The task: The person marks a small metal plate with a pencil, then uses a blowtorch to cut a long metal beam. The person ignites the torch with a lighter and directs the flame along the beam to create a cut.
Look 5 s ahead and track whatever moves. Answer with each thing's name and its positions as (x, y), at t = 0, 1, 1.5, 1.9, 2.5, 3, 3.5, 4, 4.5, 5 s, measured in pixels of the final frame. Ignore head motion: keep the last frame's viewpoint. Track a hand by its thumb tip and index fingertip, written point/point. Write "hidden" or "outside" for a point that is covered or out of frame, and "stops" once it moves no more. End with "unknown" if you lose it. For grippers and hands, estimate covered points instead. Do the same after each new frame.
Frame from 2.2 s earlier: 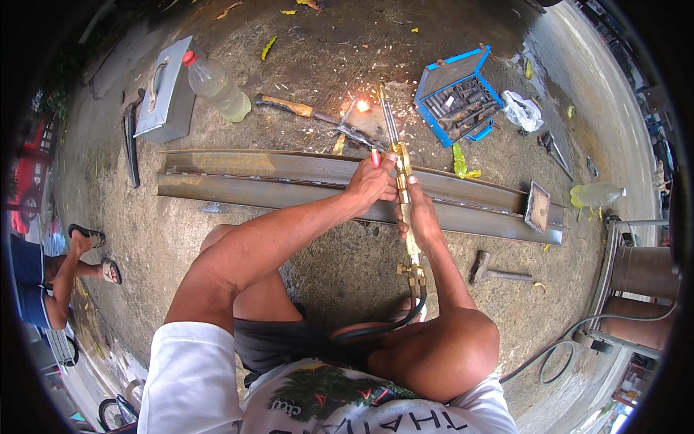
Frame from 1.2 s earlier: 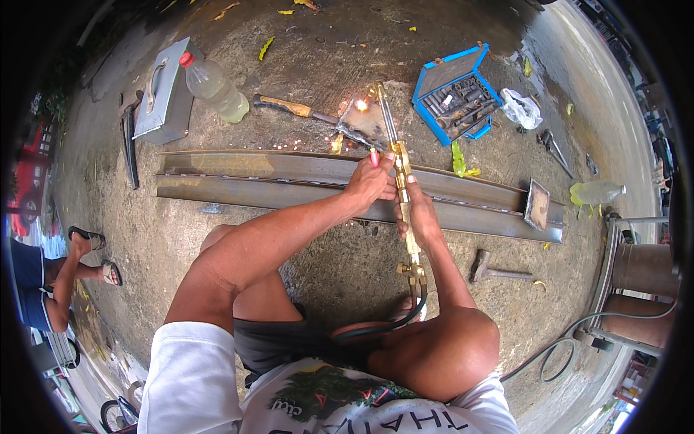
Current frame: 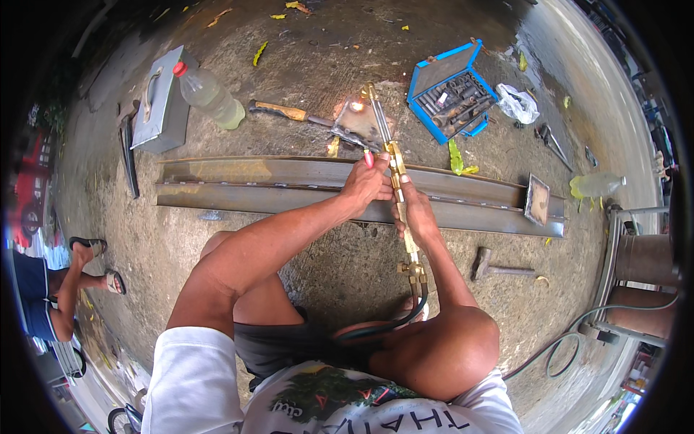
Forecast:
brass cutting torch with hoses: (397, 179) (424, 166) (463, 155) (443, 138) (435, 136) (449, 162) (454, 155) (417, 197) (417, 209) (418, 211)
pink lighter: (369, 157) (369, 168) (390, 215) (368, 241) (430, 233) (335, 280) (378, 246) (370, 237) (388, 226) (388, 223)
left hand: (387, 153)/(390, 166) (396, 155)/(399, 156) (412, 213)/(409, 223) (397, 234)/(394, 254) (444, 271)/(450, 231) (351, 300)/(389, 308) (390, 246)/(375, 258) (391, 237)/(391, 243) (412, 229)/(413, 229) (414, 224)/(416, 228)
right hand: (406, 175)/(395, 202) (453, 178)/(409, 190) (506, 191)/(442, 189) (494, 173)/(427, 178) (482, 159)/(418, 170) (496, 198)/(433, 203) (515, 186)/(438, 196) (456, 210)/(409, 231) (447, 221)/(405, 239) (444, 223)/(407, 241)

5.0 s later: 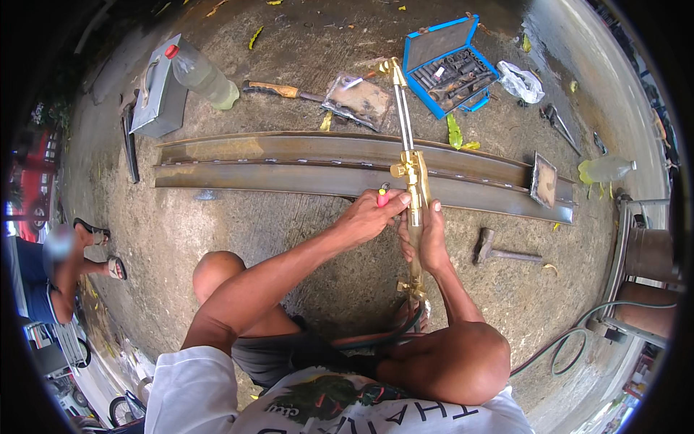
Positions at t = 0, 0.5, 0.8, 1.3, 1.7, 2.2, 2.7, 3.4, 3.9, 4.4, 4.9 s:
brass cutting torch with hoses: (413, 184) (405, 181) (400, 182) (390, 182) (387, 181) stops
pink lighter: (382, 196) (376, 188) (374, 186) (366, 185) (362, 184) stops
left hand: (409, 197)/(412, 203) (400, 189)/(403, 193) (396, 189)/(396, 194) (388, 189)/(389, 193) (386, 186)/(387, 190) stops
right hand: (442, 196)/(403, 216) (430, 190)/(397, 213) (422, 189)/(393, 213) (410, 188)/(388, 212) (406, 186)/(385, 211) stops

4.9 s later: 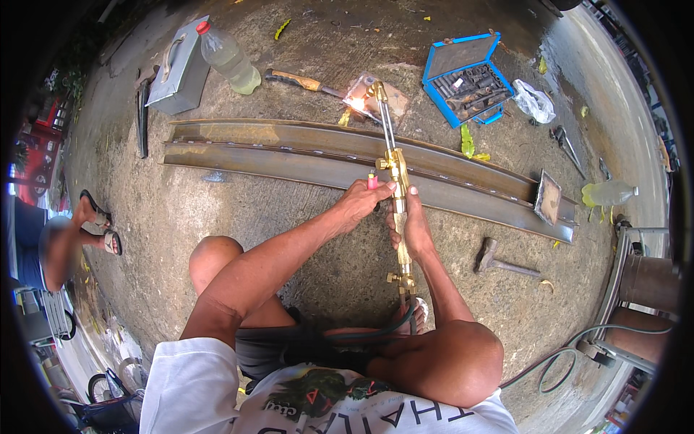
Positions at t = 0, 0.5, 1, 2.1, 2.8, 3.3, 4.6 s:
pink lighter: (372, 180) (372, 181) (371, 181) (372, 180) (372, 180) (373, 179) (375, 263)
left hand: (396, 184)/(395, 188) (396, 185)/(395, 189) (396, 185)/(395, 188) (396, 184)/(396, 189) (395, 185)/(396, 190) (396, 185)/(397, 191) (392, 268)/(395, 275)

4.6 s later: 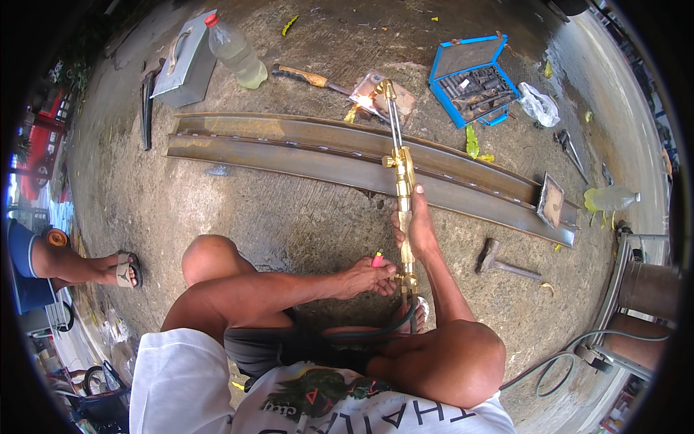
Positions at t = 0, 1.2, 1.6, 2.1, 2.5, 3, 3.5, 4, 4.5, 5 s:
pink lighter: (377, 260) (371, 176) stops
left hand: (394, 267)/(397, 274) (395, 177)/(396, 178) (396, 173)/(397, 174) (397, 178)/(396, 176) stops

